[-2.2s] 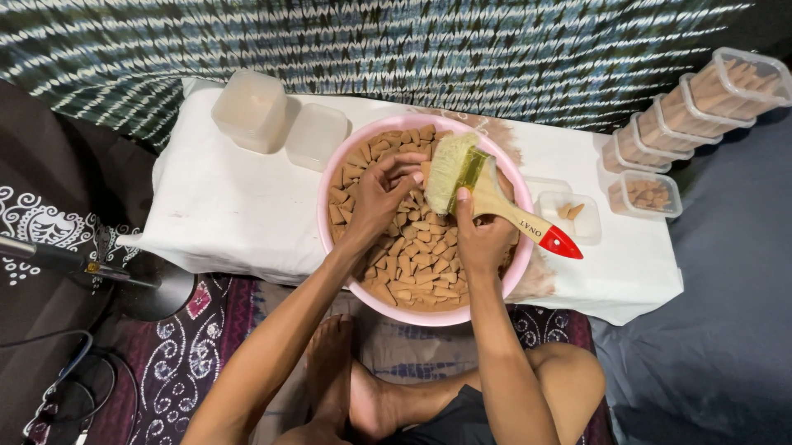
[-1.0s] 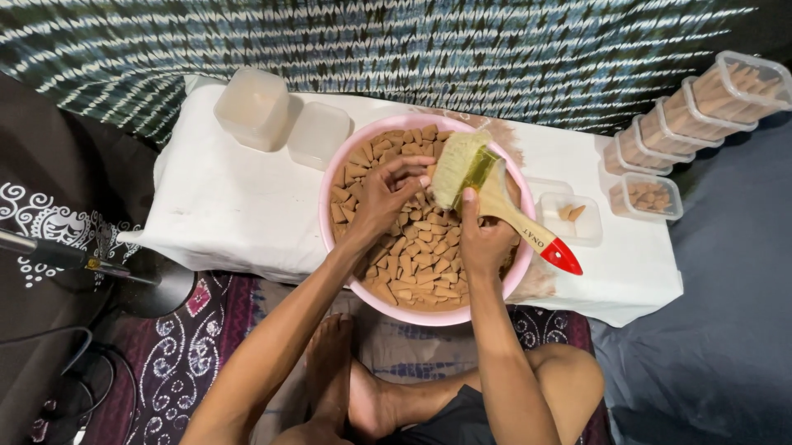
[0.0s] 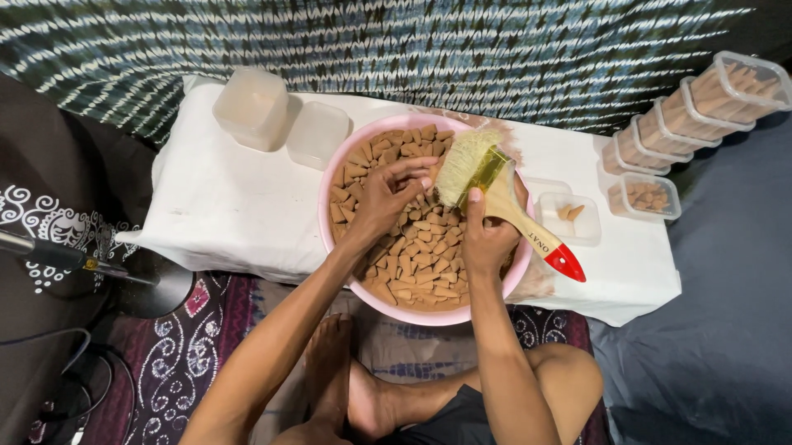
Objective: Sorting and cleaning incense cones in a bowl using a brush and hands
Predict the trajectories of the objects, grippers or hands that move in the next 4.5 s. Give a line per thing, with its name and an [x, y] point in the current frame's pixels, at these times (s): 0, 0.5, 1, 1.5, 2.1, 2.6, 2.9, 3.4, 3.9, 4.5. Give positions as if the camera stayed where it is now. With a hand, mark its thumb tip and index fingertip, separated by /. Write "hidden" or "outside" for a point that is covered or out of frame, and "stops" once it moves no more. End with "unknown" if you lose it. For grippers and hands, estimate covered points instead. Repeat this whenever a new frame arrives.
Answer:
right hand: [474, 192]/[497, 176] [469, 191]/[495, 175] [466, 190]/[490, 178] [464, 192]/[488, 174] [478, 192]/[501, 176] [476, 201]/[492, 184] [467, 196]/[486, 182] [466, 192]/[478, 179] [462, 188]/[479, 172] [474, 187]/[494, 170]

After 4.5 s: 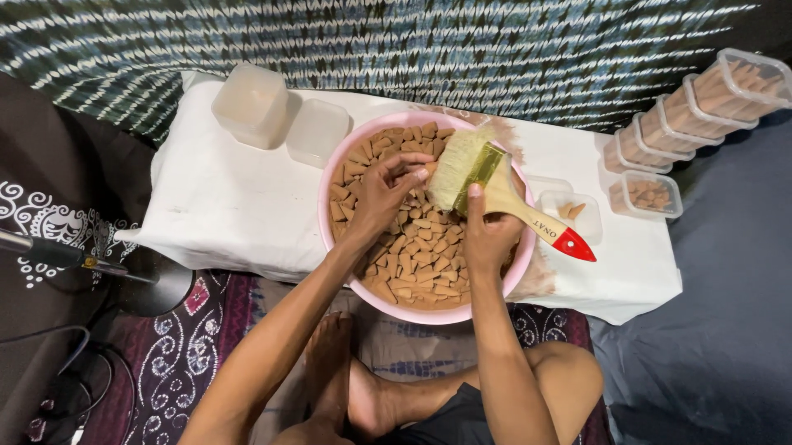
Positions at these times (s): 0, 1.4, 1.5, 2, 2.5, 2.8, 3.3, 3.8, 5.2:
wide paintbrush with red-tipped wooden handle: [500, 189] [507, 187] [515, 188] [505, 187] [512, 189] [506, 188] [512, 189] [499, 188] [516, 192]
brown incense cone: [429, 168] [435, 177] [437, 179] [434, 170] [436, 176] [433, 173] [437, 175] [432, 167] [440, 181]
left hand: [426, 173]/[427, 156] [435, 187]/[436, 166] [439, 187]/[441, 165] [431, 178]/[431, 158] [437, 184]/[437, 162] [432, 177]/[434, 160] [436, 182]/[435, 159] [430, 174]/[433, 158] [436, 184]/[442, 169]
right hand: [475, 186]/[495, 168] [484, 188]/[505, 172] [490, 185]/[515, 170] [479, 185]/[495, 171] [486, 188]/[507, 174] [479, 187]/[500, 171] [493, 187]/[512, 173] [472, 197]/[489, 182] [493, 186]/[511, 171]

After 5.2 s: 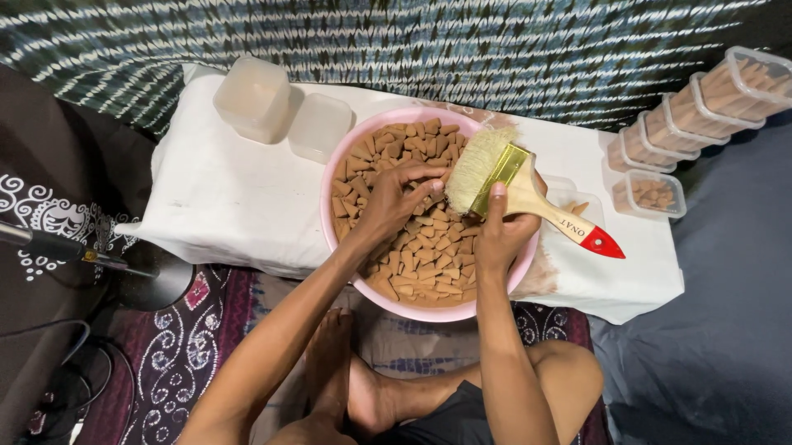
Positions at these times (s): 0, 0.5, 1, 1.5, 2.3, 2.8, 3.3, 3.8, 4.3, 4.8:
wide paintbrush with red-tipped wooden handle: [521, 189] [507, 190] [518, 189] [514, 187] [514, 188] [500, 192] [501, 188] [509, 188] stops
brown incense cone: [443, 178] [438, 171] [441, 176] [441, 177] [439, 172] [431, 165] [433, 164] [438, 169] stops
left hand: [439, 180]/[445, 166] [433, 174]/[439, 161] [440, 183]/[443, 168] [440, 180]/[440, 165] [431, 173]/[432, 160] [425, 169]/[425, 159] [431, 175]/[429, 156] [436, 178]/[435, 157] stops
right hand: [498, 183]/[516, 168] [479, 194]/[495, 182] [490, 182]/[514, 168] [489, 183]/[504, 172] [487, 186]/[511, 169] [474, 191]/[493, 174] [478, 184]/[499, 167] [482, 180]/[501, 166] stops

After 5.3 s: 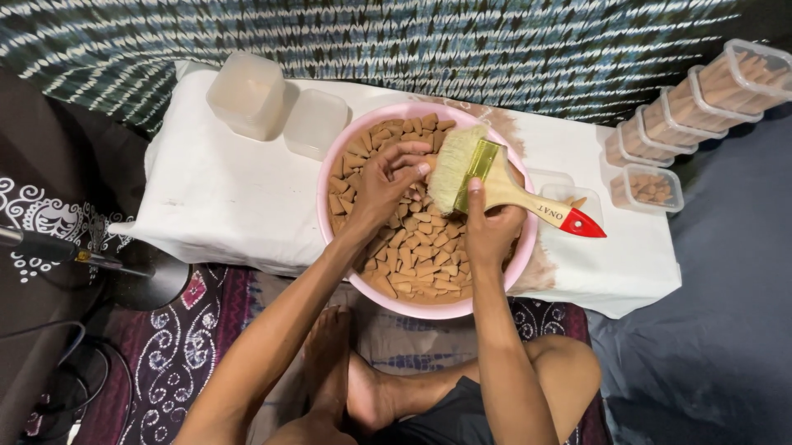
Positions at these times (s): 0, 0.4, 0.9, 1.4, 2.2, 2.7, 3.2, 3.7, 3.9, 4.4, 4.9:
wide paintbrush with red-tipped wooden handle: [499, 184] [509, 183] [505, 182] [498, 184] [499, 185] [498, 185] [507, 184] [502, 185] [496, 187] [520, 184] [677, 178]
brown incense cone: [429, 161] [435, 167] [434, 162] [430, 160] [429, 161] [428, 162] [435, 167] [430, 158] [423, 155] [449, 158] [552, 141]
left hand: [427, 168]/[426, 146] [436, 177]/[432, 154] [429, 171]/[430, 148] [429, 171]/[427, 148] [429, 171]/[425, 149] [428, 167]/[429, 152] [432, 170]/[435, 155] [430, 167]/[432, 145] [420, 158]/[423, 143] [445, 172]/[443, 158] [539, 163]/[553, 152]
right hand: [473, 185]/[489, 171] [483, 181]/[502, 167] [481, 178]/[499, 160] [473, 186]/[491, 170] [470, 186]/[486, 171] [470, 184]/[488, 168] [481, 183]/[498, 169] [476, 180]/[494, 165] [469, 181]/[488, 166] [493, 181]/[513, 166] [642, 171]/[677, 162]

